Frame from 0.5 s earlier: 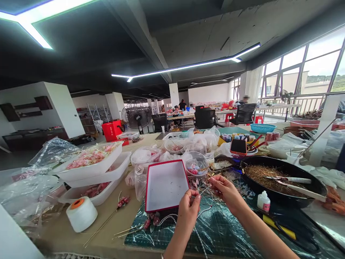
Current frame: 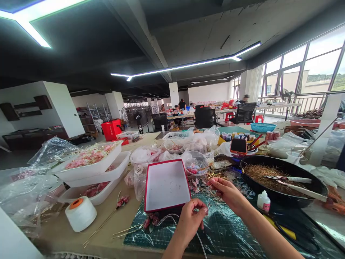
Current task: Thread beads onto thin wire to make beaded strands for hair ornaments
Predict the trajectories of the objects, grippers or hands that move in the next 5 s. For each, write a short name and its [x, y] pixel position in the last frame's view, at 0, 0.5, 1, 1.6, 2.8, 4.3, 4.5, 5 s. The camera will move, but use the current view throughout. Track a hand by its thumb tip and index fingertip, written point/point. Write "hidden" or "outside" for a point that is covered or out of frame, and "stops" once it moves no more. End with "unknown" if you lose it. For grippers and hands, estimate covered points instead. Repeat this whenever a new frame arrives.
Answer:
thin wire strung with white beads: [197, 232] [195, 222] [194, 221] [195, 220] [197, 216] [203, 215] stops
left hand: [206, 208]/[207, 210] [195, 187]/[197, 182] [209, 188]/[210, 191] [212, 189]/[213, 193] [207, 181]/[213, 189] [206, 183]/[207, 183] [205, 182]/[205, 181] [202, 182]/[202, 181]
right hand: [212, 181]/[210, 184] [212, 183]/[211, 186] [221, 182]/[220, 184] [224, 176]/[226, 180] [242, 183]/[242, 185] [211, 198]/[209, 200] [210, 199]/[208, 201] [209, 199]/[207, 202]

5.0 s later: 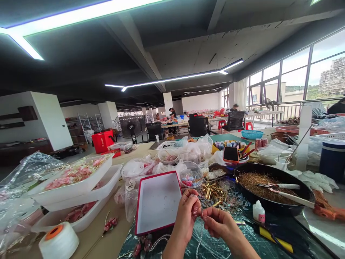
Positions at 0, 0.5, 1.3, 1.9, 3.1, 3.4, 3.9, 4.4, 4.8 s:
left hand: [197, 197]/[197, 196] [202, 208]/[202, 209] [202, 207]/[202, 212] [202, 207]/[202, 211] [203, 211]/[203, 215] [203, 210]/[203, 214] [205, 210]/[204, 212] [206, 213]/[206, 214] [206, 215]/[206, 216]
right hand: [204, 216]/[203, 220] [209, 212]/[208, 216] [211, 210]/[210, 210] [209, 211]/[208, 217] [209, 211]/[207, 215] [207, 213]/[209, 217] [208, 210]/[209, 216] [209, 211]/[210, 217] [211, 212]/[212, 216]

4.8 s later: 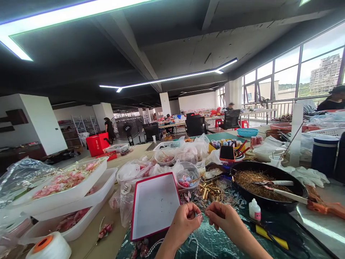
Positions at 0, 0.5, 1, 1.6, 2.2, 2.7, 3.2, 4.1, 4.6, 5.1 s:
left hand: [202, 217]/[202, 218] [202, 224]/[203, 219] [200, 211]/[198, 216] [199, 205]/[199, 210] [188, 201]/[187, 205] [193, 201]/[191, 205] [201, 205]/[199, 210] [201, 207]/[203, 213] [206, 215]/[205, 218] [200, 208]/[200, 211]
right hand: [207, 214]/[208, 218] [209, 212]/[208, 215] [209, 210]/[211, 215] [210, 210]/[208, 210] [242, 213]/[241, 217] [266, 215]/[260, 215] [225, 221]/[223, 225] [231, 206]/[232, 211] [235, 201]/[235, 206] unknown

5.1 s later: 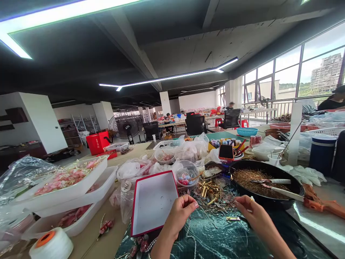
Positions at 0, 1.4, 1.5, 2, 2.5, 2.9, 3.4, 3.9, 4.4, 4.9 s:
thin wire strung with white beads: [191, 237] [194, 235] [194, 235] [195, 236] [195, 236] [195, 234] [196, 236] [194, 239] [196, 243] [196, 247]
left hand: [199, 204]/[198, 208] [204, 209]/[206, 210] [206, 209]/[207, 212] [208, 209]/[209, 214] [207, 208]/[206, 213] [201, 201]/[203, 203] [203, 205]/[203, 204] [207, 208]/[212, 208] [207, 212]/[210, 210] [211, 218]/[214, 216]

